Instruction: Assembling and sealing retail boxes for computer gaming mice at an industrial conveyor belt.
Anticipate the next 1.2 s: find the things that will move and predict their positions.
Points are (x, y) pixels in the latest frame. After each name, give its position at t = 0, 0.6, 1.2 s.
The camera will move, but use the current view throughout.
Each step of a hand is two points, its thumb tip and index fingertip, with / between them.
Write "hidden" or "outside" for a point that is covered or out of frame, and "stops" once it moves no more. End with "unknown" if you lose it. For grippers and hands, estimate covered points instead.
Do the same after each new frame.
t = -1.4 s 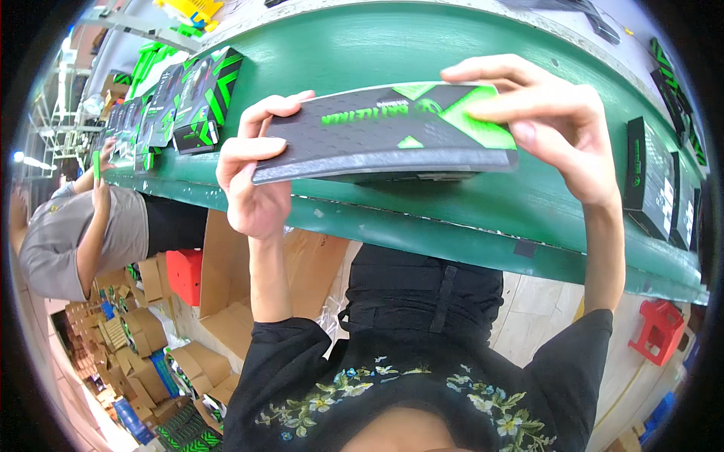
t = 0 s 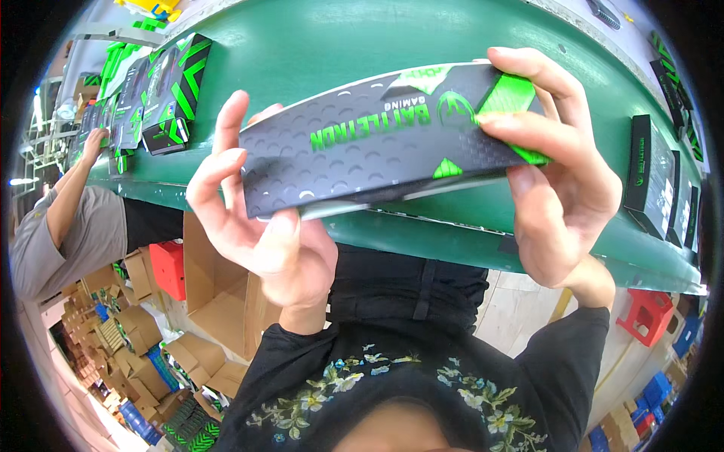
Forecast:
black and green Battletron mouse box: (390, 138) (396, 151) (399, 160)
left hand: (296, 217)/(227, 133) (334, 259)/(254, 127) (320, 237)/(232, 103)
right hand: (528, 183)/(498, 127) (508, 217)/(509, 142) (577, 256)/(550, 157)

